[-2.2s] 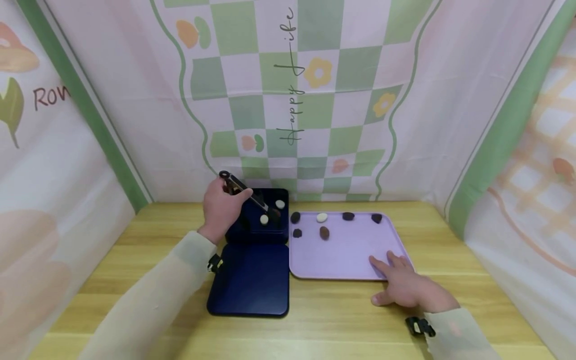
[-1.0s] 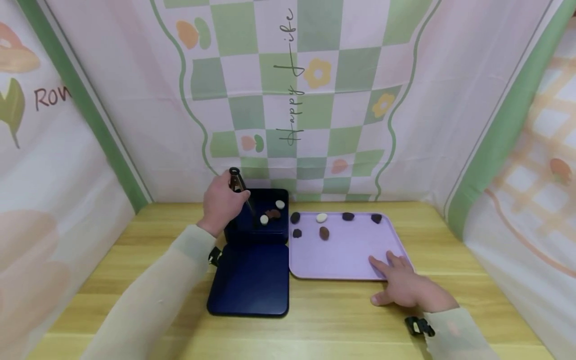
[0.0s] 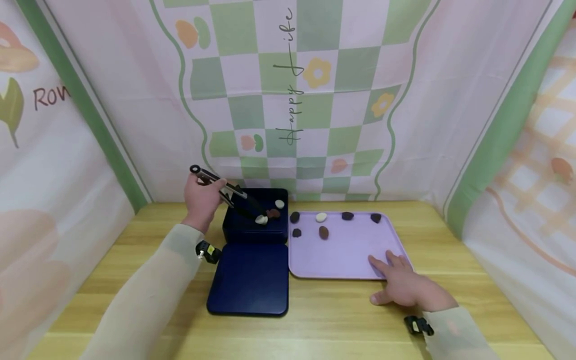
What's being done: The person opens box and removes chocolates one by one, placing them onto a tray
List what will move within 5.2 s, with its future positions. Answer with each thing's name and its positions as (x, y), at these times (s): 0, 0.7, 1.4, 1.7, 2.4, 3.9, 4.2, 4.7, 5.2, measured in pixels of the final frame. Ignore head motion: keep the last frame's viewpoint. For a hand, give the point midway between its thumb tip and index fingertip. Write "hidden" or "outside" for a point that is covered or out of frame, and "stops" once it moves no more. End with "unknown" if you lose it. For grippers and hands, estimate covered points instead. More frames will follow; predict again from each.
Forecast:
black and steel tongs: (228, 192) (252, 187) (314, 202) (328, 213) (335, 214) (247, 202) (247, 206) (250, 210) (250, 211)
white oval chocolate: (259, 220) (290, 210) (342, 222) (350, 230) stops
left hand: (231, 179) (252, 173) (316, 191) (335, 204) (340, 205) (249, 193) (251, 198) stops

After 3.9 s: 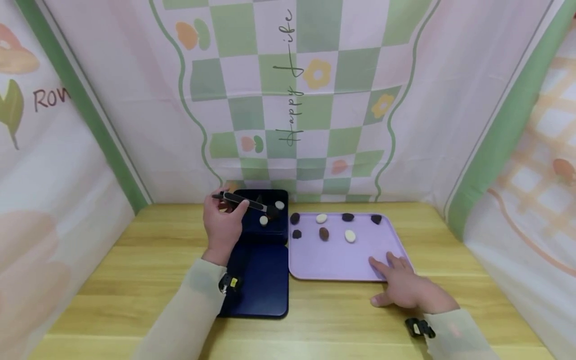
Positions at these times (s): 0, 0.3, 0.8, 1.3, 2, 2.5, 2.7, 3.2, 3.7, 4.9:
black and steel tongs: (247, 203) (247, 207) (250, 211) (250, 212) (250, 215) (243, 213) (242, 213) (228, 209) (225, 208) (357, 230)
white oval chocolate: (264, 220) (264, 220) (264, 220) (264, 220) (264, 219) hidden hidden hidden hidden (375, 225)
left hand: (249, 194) (251, 199) (256, 204) (254, 201) (259, 211) (256, 213) (254, 211) (238, 206) (228, 200) (369, 230)

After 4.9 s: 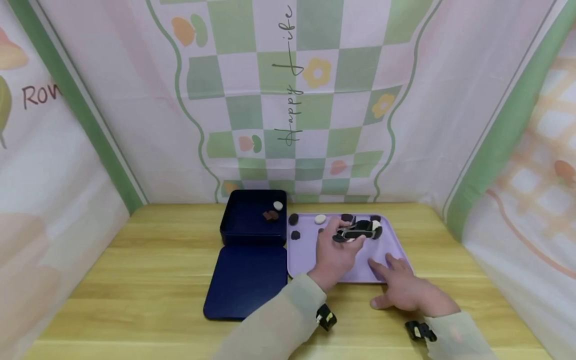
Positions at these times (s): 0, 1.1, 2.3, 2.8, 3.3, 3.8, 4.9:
black and steel tongs: (357, 231) (363, 227) (235, 204) (232, 210) (233, 212) (230, 211) (241, 201)
white oval chocolate: (375, 226) (380, 237) stops
left hand: (370, 232) (369, 222) (238, 196) (240, 203) (241, 206) (237, 206) (245, 195)

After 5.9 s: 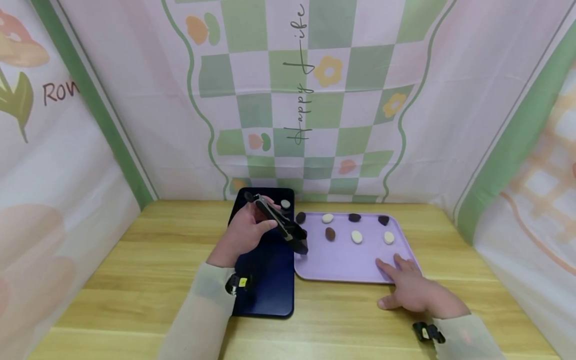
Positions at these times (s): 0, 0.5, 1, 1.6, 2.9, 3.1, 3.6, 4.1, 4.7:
black and steel tongs: (277, 219) (281, 221) (277, 217) (252, 197) (252, 208) (252, 208) (246, 209) (233, 207) (255, 201)
left hand: (288, 212) (292, 215) (288, 211) (262, 192) (260, 205) (260, 206) (252, 204) (233, 204) (253, 196)

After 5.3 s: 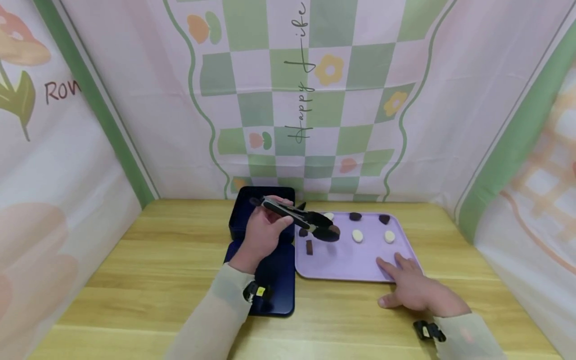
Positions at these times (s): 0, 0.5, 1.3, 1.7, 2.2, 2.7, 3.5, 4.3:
black and steel tongs: (296, 215) (308, 228) (306, 226) (291, 209) (253, 199) (260, 205) stops
brown oval chocolate: (335, 231) (335, 245) stops
left hand: (300, 209) (319, 224) (318, 222) (296, 203) (257, 195) (268, 203) (276, 197) (269, 196)

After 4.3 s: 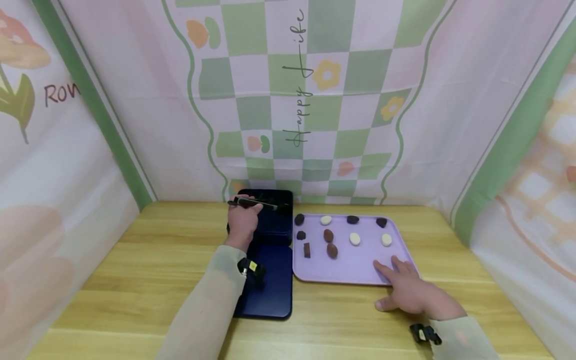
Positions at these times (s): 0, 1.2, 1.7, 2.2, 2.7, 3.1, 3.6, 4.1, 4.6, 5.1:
black and steel tongs: (259, 203) (258, 191) (285, 211) (296, 226) (295, 227) (295, 229) (289, 217) (320, 228) (329, 231) (331, 232)
brown rectangular chocolate: (307, 250) (307, 250) (307, 250) (307, 250) (307, 250) (313, 258) (324, 246) (358, 248) (360, 253) (361, 257)
left hand: (267, 199) (261, 187) (289, 205) (305, 217) (306, 219) (308, 220) (296, 207) (324, 220) (335, 224) (334, 223)

